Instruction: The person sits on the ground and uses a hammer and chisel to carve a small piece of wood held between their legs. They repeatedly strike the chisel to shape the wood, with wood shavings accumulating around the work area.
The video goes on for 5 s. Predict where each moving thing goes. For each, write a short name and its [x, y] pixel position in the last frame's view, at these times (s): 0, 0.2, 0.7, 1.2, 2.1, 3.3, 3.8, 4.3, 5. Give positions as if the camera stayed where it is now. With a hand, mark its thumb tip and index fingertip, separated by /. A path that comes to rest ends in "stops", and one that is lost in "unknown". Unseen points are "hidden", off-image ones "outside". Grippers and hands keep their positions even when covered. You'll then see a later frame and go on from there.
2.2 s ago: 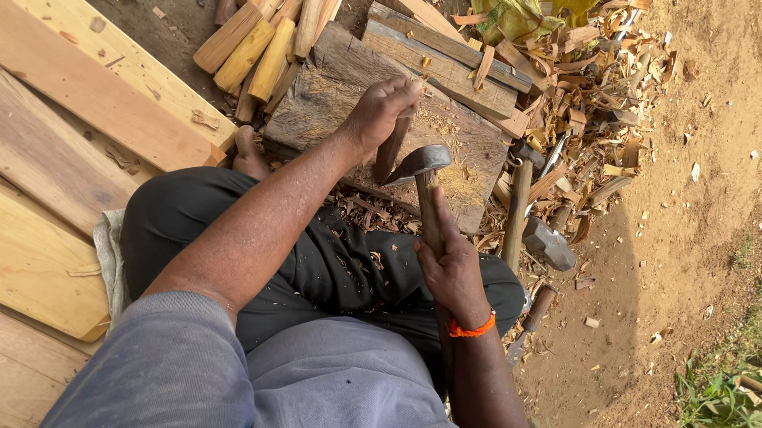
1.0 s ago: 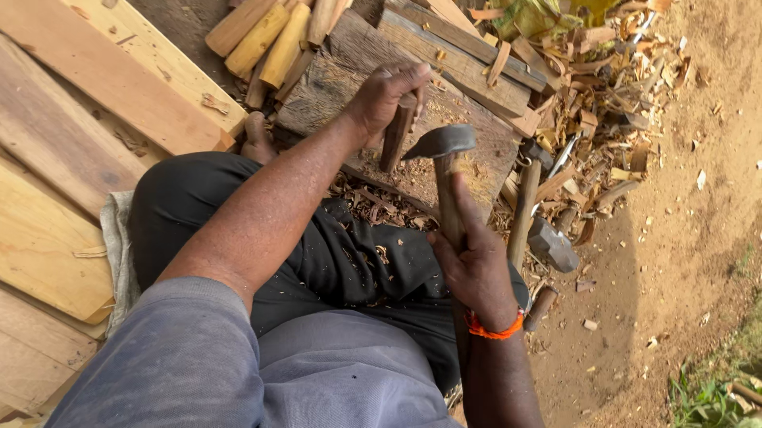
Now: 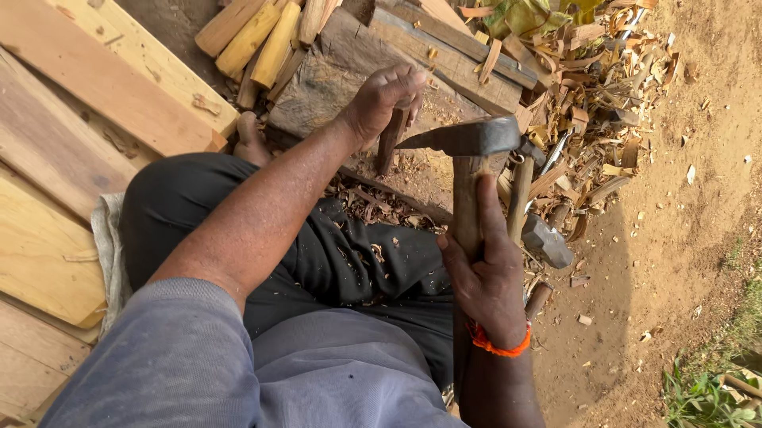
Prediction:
adze with wooden handle: [469, 220] [427, 209] [433, 222] [486, 224] [476, 219] [419, 215] [426, 217] [439, 219] [467, 206]
left hand: [421, 77]/[411, 96] [422, 79]/[409, 95] [417, 57]/[413, 85] [427, 71]/[416, 107] [429, 67]/[414, 101] [429, 81]/[417, 98] [419, 72]/[404, 90] [406, 50]/[409, 97] [421, 70]/[409, 106]
right hand: [444, 241]/[485, 184] [413, 234]/[438, 172] [418, 240]/[442, 183] [458, 244]/[509, 184] [454, 241]/[496, 182] [407, 235]/[426, 173] [408, 238]/[432, 179] [419, 233]/[450, 175] [441, 225]/[484, 162]

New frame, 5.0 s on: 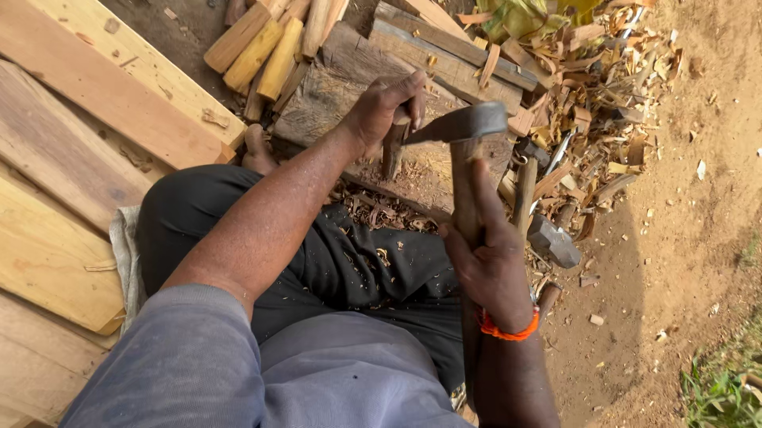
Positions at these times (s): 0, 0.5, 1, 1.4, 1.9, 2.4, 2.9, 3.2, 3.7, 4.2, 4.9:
adze with wooden handle: [468, 208] [461, 209] [468, 218] [449, 213] [452, 224] [453, 226] [429, 216] [473, 226] [459, 223] [439, 219] [442, 219]
left hand: [416, 80]/[408, 116] [414, 72]/[405, 110] [418, 74]/[406, 106] [421, 83]/[406, 106] [420, 85]/[403, 101] [414, 76]/[398, 92] [422, 87]/[404, 105] [414, 79]/[404, 111] [415, 83]/[405, 114] [416, 83]/[413, 101] [416, 93]/[413, 104]
right hand: [444, 228]/[481, 165] [446, 237]/[475, 174] [448, 240]/[483, 178] [431, 236]/[457, 175] [435, 244]/[462, 185] [436, 240]/[466, 183] [420, 246]/[436, 185] [449, 243]/[486, 184] [441, 241]/[470, 181] [427, 247]/[448, 186] [428, 248]/[450, 188]

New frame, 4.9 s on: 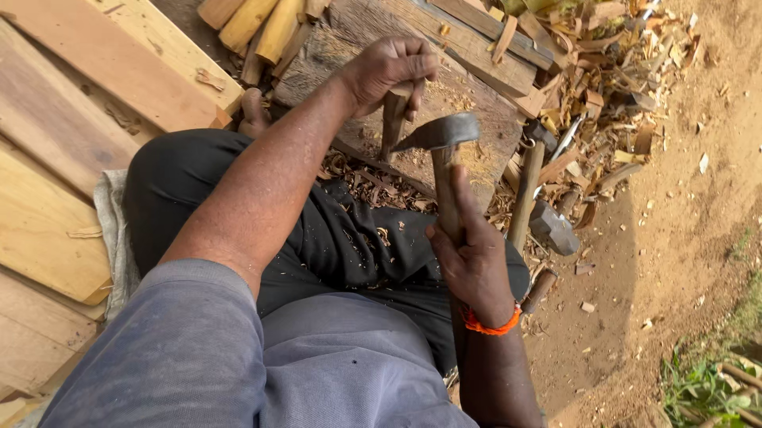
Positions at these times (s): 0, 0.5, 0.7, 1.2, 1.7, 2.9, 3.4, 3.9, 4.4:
adze with wooden handle: [449, 204] [452, 215] [427, 204] [467, 205] [500, 208] [446, 199] [443, 201] [452, 196] [433, 201]
left hand: [430, 65]/[426, 77] [425, 56]/[424, 72] [426, 54]/[423, 80] [435, 46]/[427, 79] [442, 52]/[430, 79] [438, 51]/[425, 78] [423, 33]/[426, 69] [435, 56]/[425, 67] [436, 58]/[426, 67]
right hand: [432, 233]/[459, 172] [433, 235]/[465, 178] [416, 231]/[437, 169] [447, 228]/[482, 161] [469, 224]/[532, 152] [424, 220]/[459, 151] [424, 222]/[455, 162] [431, 218]/[471, 146] [418, 224]/[442, 156]

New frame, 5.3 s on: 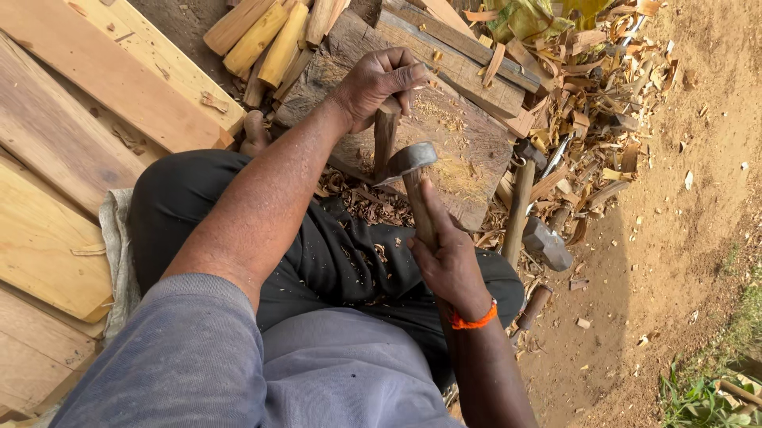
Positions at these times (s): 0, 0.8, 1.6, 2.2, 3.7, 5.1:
adze with wooden handle: [425, 220] [428, 211] [442, 215] [442, 216] [439, 213] [455, 225]
left hand: [424, 68]/[413, 78] [419, 58]/[406, 78] [416, 60]/[402, 69] [433, 66]/[424, 65] [414, 50]/[421, 71] [380, 31]/[400, 63]
right hand: [411, 240]/[428, 174] [419, 240]/[440, 179] [427, 236]/[454, 176] [423, 233]/[448, 175] [422, 234]/[446, 169] [434, 237]/[468, 181]

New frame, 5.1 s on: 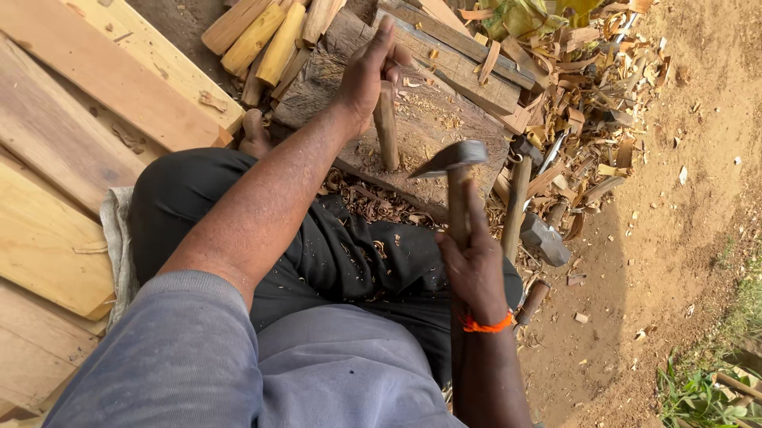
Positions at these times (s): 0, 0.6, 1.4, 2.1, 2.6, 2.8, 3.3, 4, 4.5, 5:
adze with wooden handle: [458, 220] [514, 242] [536, 255] [520, 250] [515, 244] [516, 241] [517, 246] [500, 238] [470, 217] [481, 199]
short dark wooden peg: [386, 126] [373, 137] [396, 135] [400, 151] [389, 149] [386, 143] [386, 149] [390, 171] [407, 109] [405, 106]
left hand: [384, 27]/[403, 59] [369, 154]/[354, 128] [404, 151]/[404, 137] [399, 161]/[399, 137] [382, 150]/[391, 128] [377, 141]/[392, 121] [396, 169]/[390, 129] [405, 158]/[405, 144] [424, 62]/[427, 81] [433, 73]/[425, 87]
right hand: [438, 232]/[471, 176] [499, 268]/[504, 201] [521, 277]/[528, 222] [510, 263]/[530, 210] [503, 255]/[526, 203] [504, 255]/[526, 204] [504, 260]/[525, 207] [485, 255]/[514, 201] [451, 236]/[482, 176] [456, 217]/[501, 143]

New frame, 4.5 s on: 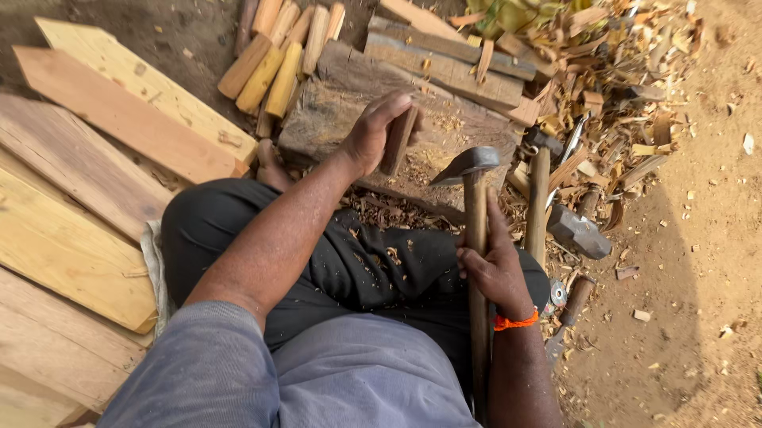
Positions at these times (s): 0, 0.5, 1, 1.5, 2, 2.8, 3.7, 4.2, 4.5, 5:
adze with wooden handle: [476, 232] [471, 214] [466, 211] [449, 216] [446, 215] [448, 204] [453, 208] [459, 216] [436, 209] [453, 209]
short dark wooden peg: [399, 139] [399, 137] [399, 141] [395, 141] [395, 142] [394, 146] [397, 152] [391, 157] stops
left hand: [405, 98]/[416, 112] [419, 105]/[416, 117] [425, 106]/[419, 120] [420, 104]/[416, 116] [419, 96]/[410, 119] [426, 112]/[417, 124] [428, 115]/[417, 129] [428, 123]/[414, 137] [427, 121]/[413, 135] [421, 123]/[410, 136]
right hand: [460, 252]/[484, 191] [451, 233]/[481, 160] [441, 225]/[475, 154] [434, 234]/[460, 175] [434, 236]/[451, 174] [430, 219]/[454, 146] [434, 222]/[457, 152] [442, 232]/[472, 162] [424, 225]/[444, 154] [429, 224]/[461, 154]

